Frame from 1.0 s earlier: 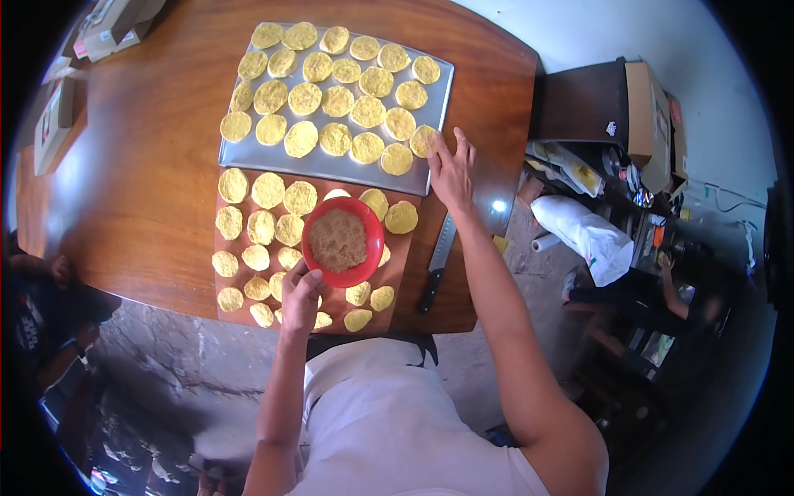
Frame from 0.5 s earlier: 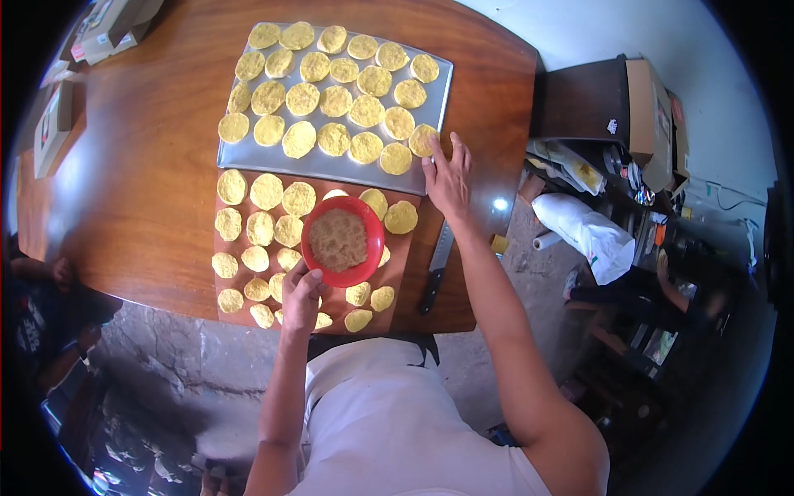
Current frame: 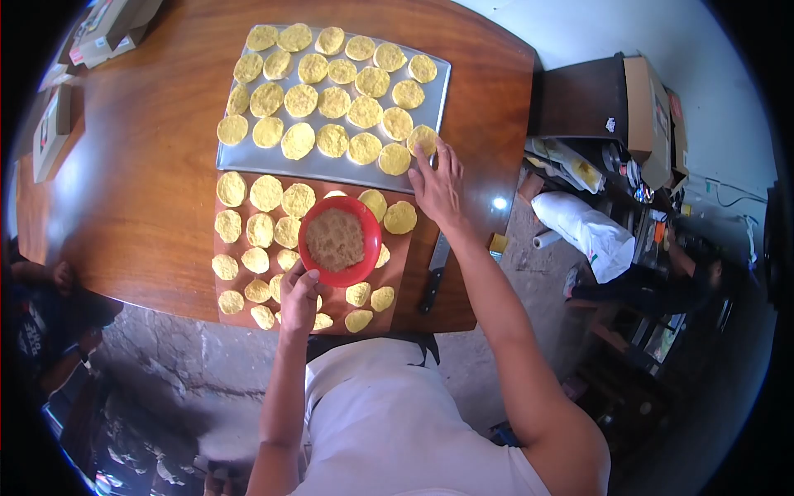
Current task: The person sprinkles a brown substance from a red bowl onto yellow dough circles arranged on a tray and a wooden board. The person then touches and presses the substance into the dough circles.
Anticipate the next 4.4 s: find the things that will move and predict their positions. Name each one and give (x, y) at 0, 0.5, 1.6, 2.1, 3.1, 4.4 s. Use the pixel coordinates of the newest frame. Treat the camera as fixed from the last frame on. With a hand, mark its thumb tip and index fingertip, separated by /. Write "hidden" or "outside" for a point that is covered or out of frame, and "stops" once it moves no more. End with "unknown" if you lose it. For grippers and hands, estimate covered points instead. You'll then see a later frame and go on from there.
red bowl of brown substance: (340, 241) (336, 240) (337, 237) (341, 238) (334, 244) (398, 341)
left hand: (314, 270)/(321, 252) (311, 270)/(318, 253) (311, 268)/(318, 249) (313, 269)/(321, 250) (309, 278)/(315, 257) (372, 369)/(377, 353)
right hand: (415, 170)/(421, 145) (413, 159)/(423, 134) (424, 159)/(438, 132) (421, 175)/(427, 148) (420, 152)/(432, 129) (478, 294)/(479, 276)

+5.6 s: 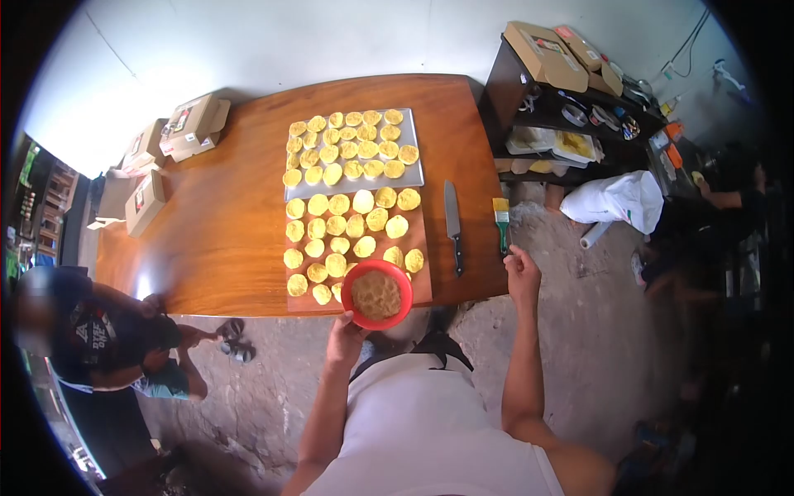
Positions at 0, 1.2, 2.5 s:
red bowl of brown substance: (376, 294) (342, 260) (269, 278)
left hand: (347, 311)/(360, 301) (319, 276)/(327, 267) (247, 293)/(257, 286)
right hand: (509, 257)/(511, 247) (446, 175)/(448, 169) (325, 124)/(329, 111)

